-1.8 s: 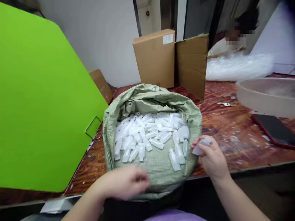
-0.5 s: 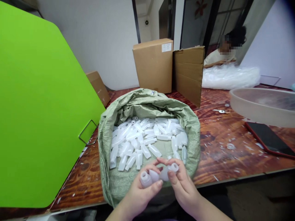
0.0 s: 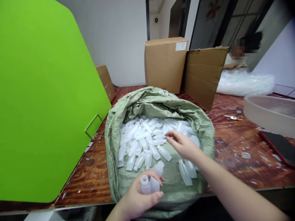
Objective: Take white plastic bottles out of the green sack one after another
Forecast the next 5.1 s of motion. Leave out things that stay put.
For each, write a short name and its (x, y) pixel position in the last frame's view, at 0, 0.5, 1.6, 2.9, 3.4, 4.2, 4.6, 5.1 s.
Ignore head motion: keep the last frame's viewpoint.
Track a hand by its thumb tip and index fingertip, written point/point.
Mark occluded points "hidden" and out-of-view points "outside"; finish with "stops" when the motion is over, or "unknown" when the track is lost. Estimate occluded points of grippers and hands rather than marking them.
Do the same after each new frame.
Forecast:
bunch of white plastic bottles: (151, 181) (132, 191) (141, 195) (146, 188) (141, 184) (150, 191) (152, 210) (156, 200)
left hand: (163, 197)/(158, 188) (140, 205)/(139, 191) (140, 209)/(148, 200) (152, 205)/(149, 192) (148, 201)/(146, 178) (157, 211)/(155, 195) outside outside/(159, 215)
right hand: (167, 138)/(164, 138) (153, 128)/(154, 126) (163, 194)/(159, 192) (147, 163)/(155, 172) (152, 128)/(154, 126) (153, 185)/(144, 179) (157, 203)/(150, 208) (155, 196)/(156, 185)

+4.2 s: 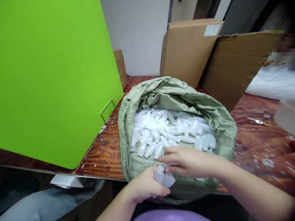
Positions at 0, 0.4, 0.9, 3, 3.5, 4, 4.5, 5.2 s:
bunch of white plastic bottles: (164, 177) (168, 194) (171, 185) (143, 160) (151, 156) (158, 157) stops
left hand: (169, 195)/(167, 181) (176, 219)/(173, 205) (179, 213)/(172, 199) (146, 152)/(144, 151) (151, 147)/(150, 147) (160, 149)/(156, 149) (162, 150)/(157, 150) (163, 152)/(157, 151)
right hand: (168, 172)/(158, 165) (174, 188)/(167, 192) (170, 182)/(169, 173) unknown

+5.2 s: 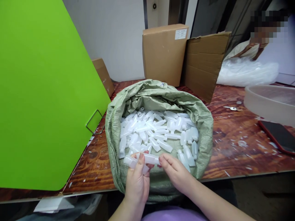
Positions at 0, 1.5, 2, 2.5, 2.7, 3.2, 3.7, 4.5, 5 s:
bunch of white plastic bottles: (142, 161) (140, 219) hidden hidden hidden hidden hidden hidden hidden
pair of white plastic bottles: (186, 158) (186, 158) (186, 158) (186, 158) (186, 158) (184, 155) (182, 153) (164, 174) (163, 169)
small translucent cap: hidden hidden hidden (202, 143) (202, 149) (222, 160) (210, 163) (186, 162) (185, 163)
left hand: (145, 154)/(142, 153) (149, 209)/(146, 209) unknown
right hand: (159, 161)/(159, 163) (163, 119)/(165, 119) (167, 125)/(167, 122) (199, 145)/(196, 142) (202, 152)/(198, 148) (221, 163)/(215, 156) (210, 167)/(206, 158) (186, 167)/(182, 164) (174, 162)/(175, 163)

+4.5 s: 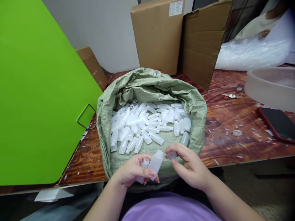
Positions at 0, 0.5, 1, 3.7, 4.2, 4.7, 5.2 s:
pair of white plastic bottles: (151, 166) (151, 161) (152, 167) hidden (147, 157) (143, 157) (140, 161)
left hand: (155, 175)/(157, 167) (157, 173)/(155, 164) (155, 170)/(158, 174) unknown
right hand: (172, 160)/(167, 157) (160, 156)/(162, 156) (164, 157)/(165, 158) unknown

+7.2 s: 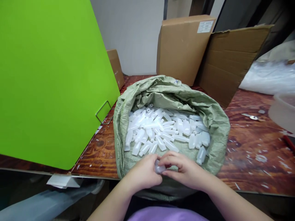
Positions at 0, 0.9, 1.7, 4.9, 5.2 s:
left hand: (159, 176)/(163, 167) (163, 183)/(155, 144) (163, 183)/(156, 147) unknown
right hand: (163, 171)/(157, 168) (168, 175)/(160, 176) (164, 176)/(164, 174) (176, 117)/(177, 116) (195, 120)/(195, 119)

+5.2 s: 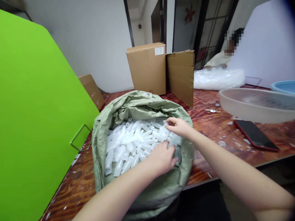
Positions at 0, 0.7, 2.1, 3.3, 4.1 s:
small translucent cap: (166, 123) (196, 150) hidden hidden hidden
left hand: (177, 159)/(175, 148) (181, 142)/(181, 136) (149, 164)/(145, 167) (146, 169)/(146, 183) (155, 177)/(158, 174)
right hand: (165, 127)/(166, 126) (198, 148)/(193, 146) (168, 183)/(159, 180) (161, 182)/(154, 176) (163, 168)/(162, 172)

